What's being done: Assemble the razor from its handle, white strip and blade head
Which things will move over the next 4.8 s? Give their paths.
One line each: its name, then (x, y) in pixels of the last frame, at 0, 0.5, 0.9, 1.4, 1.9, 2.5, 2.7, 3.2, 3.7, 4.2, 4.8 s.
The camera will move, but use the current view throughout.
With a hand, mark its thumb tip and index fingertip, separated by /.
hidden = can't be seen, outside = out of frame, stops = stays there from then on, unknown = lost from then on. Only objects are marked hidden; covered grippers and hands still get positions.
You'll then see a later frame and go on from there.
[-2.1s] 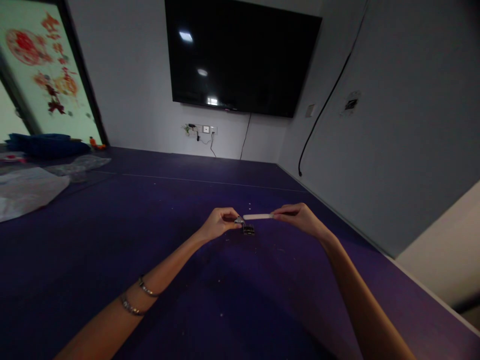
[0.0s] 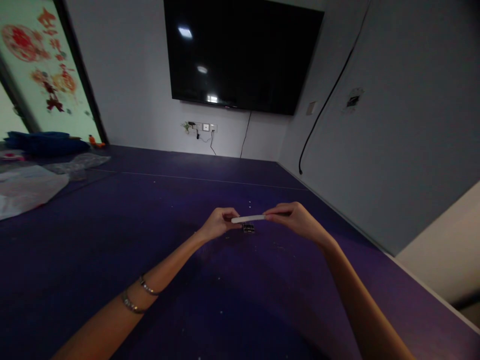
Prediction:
silver and black razor handle: (235, 223) (236, 222) (232, 223) (230, 215) (230, 214) (231, 215) (234, 218) (232, 217) (235, 218) (237, 219) (239, 221)
white toothbrush-like strip: (250, 218) (253, 211) (272, 189) (257, 204) (257, 229) (254, 239) (256, 232) (255, 236) (254, 232) (254, 236) (255, 232)
left hand: (243, 228)/(239, 223) (243, 228)/(239, 223) (242, 219)/(237, 219) (232, 207)/(236, 215) (235, 209)/(237, 214) (235, 210)/(238, 216) (238, 212)/(240, 218) (237, 211)/(239, 217) (238, 212)/(240, 218) (242, 216)/(243, 219) (246, 220)/(244, 219)
right hand: (268, 216)/(263, 216) (271, 211)/(267, 210) (275, 201)/(271, 189) (258, 215)/(258, 205) (258, 229)/(255, 231) (257, 243)/(255, 244) (258, 241)/(257, 241) (257, 242)/(256, 245) (254, 242)/(253, 244) stops

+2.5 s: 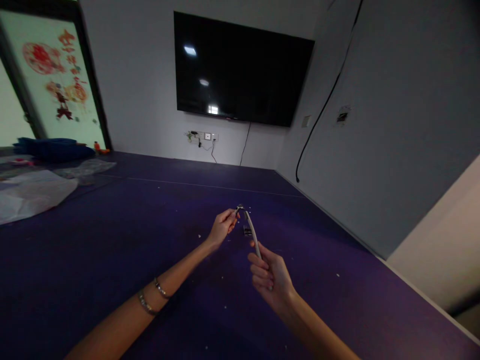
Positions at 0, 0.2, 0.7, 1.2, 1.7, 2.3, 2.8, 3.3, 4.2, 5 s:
silver and black razor handle: (234, 217) (237, 220) (235, 219) (237, 220) (240, 221) (241, 223) (238, 219) (234, 215) (239, 221) (242, 223)
white toothbrush-like strip: (255, 238) (257, 232) (256, 235) (255, 232) (255, 235) (256, 231) (249, 239) (275, 216) (257, 212) (257, 215)
left hand: (238, 212)/(240, 219) (240, 214)/(242, 220) (239, 213)/(241, 219) (240, 214)/(242, 220) (244, 217)/(245, 221) (247, 221)/(246, 220) (244, 218)/(243, 217) (238, 212)/(242, 217) (240, 215)/(239, 228) (243, 217)/(241, 232)
right hand: (258, 242)/(257, 242) (259, 239)/(258, 240) (258, 241)/(257, 243) (255, 240)/(254, 242) (256, 241)/(256, 244) (254, 240)/(255, 245) (252, 244)/(251, 247) (276, 220)/(272, 224) (265, 209)/(270, 226) (264, 212)/(267, 227)

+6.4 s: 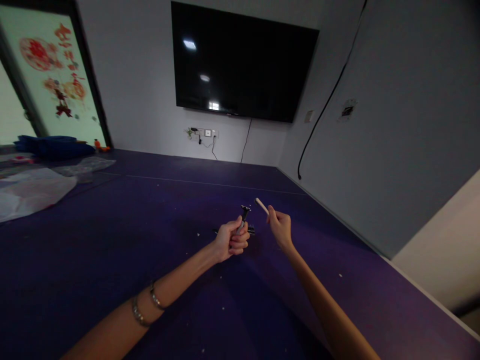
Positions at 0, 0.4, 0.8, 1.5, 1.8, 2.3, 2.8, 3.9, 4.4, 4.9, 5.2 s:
silver and black razor handle: (241, 224) (233, 224) (233, 228) (234, 229) (234, 229) (234, 229) (234, 229) (234, 230) (229, 218) stops
white toothbrush-like strip: (265, 208) (259, 201) (245, 213) (246, 214) (246, 215) (244, 218) (245, 215) (245, 215) (250, 225) (243, 236) (242, 241)
left hand: (243, 217)/(240, 233) (234, 217)/(237, 225) (233, 223)/(238, 228) stops
right hand: (270, 207)/(270, 224) (264, 207)/(262, 212) (253, 219)/(246, 212) (254, 219)/(248, 213) (253, 218)/(247, 214) (252, 221)/(246, 217) (254, 219)/(248, 214) (254, 217)/(249, 213) (247, 215)/(244, 212) (240, 224)/(239, 226) (240, 225)/(239, 228)

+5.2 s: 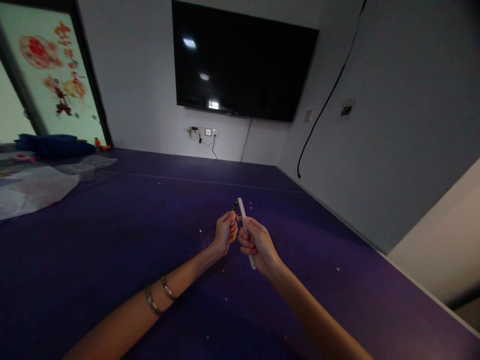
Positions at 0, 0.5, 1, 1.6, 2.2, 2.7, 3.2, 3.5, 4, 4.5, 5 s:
silver and black razor handle: (233, 214) (234, 215) (230, 211) (226, 205) (229, 208) (232, 210) (231, 211) (231, 210) (229, 211) (240, 218) (241, 219)
white toothbrush-like strip: (247, 232) (246, 235) (251, 236) (258, 230) (242, 246) stops
dark razor blade head: (249, 225) (249, 225) (249, 225) (249, 225) (249, 225) (249, 225) (249, 226) (250, 217) (250, 209) (246, 203) (242, 205)
left hand: (236, 213)/(236, 222) (236, 213)/(238, 222) (232, 207)/(234, 216) (229, 199)/(232, 207) (232, 202)/(235, 210) (234, 205)/(236, 213) (234, 205)/(236, 213) (233, 206)/(235, 214) (232, 206)/(236, 214) (245, 223)/(242, 223) (246, 225)/(241, 225)
right hand: (242, 221)/(241, 224) (244, 221)/(243, 224) (251, 223)/(246, 222) (253, 216)/(255, 226) (243, 235)/(245, 237) (253, 223)/(251, 223) (253, 225)/(251, 226) (255, 219)/(250, 219) (256, 212)/(249, 209) (252, 205)/(247, 202) (249, 205)/(244, 205)

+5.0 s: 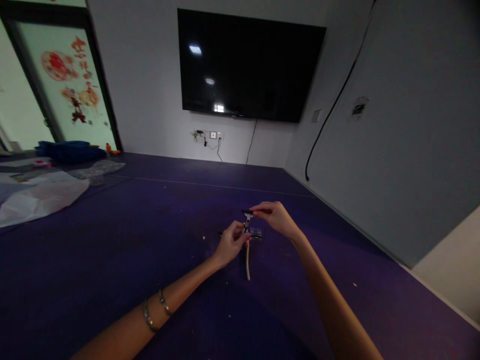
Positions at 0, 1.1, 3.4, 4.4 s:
silver and black razor handle: (245, 227) (246, 227) (235, 248) (235, 248)
dark razor blade head: (247, 212) (248, 212) (236, 231) (236, 231)
dark razor blade head: (221, 233) (221, 233) hidden (233, 224)
right hand: (255, 212)/(249, 211) (255, 214)/(249, 213) (247, 232)/(249, 236) (248, 222)/(245, 223)

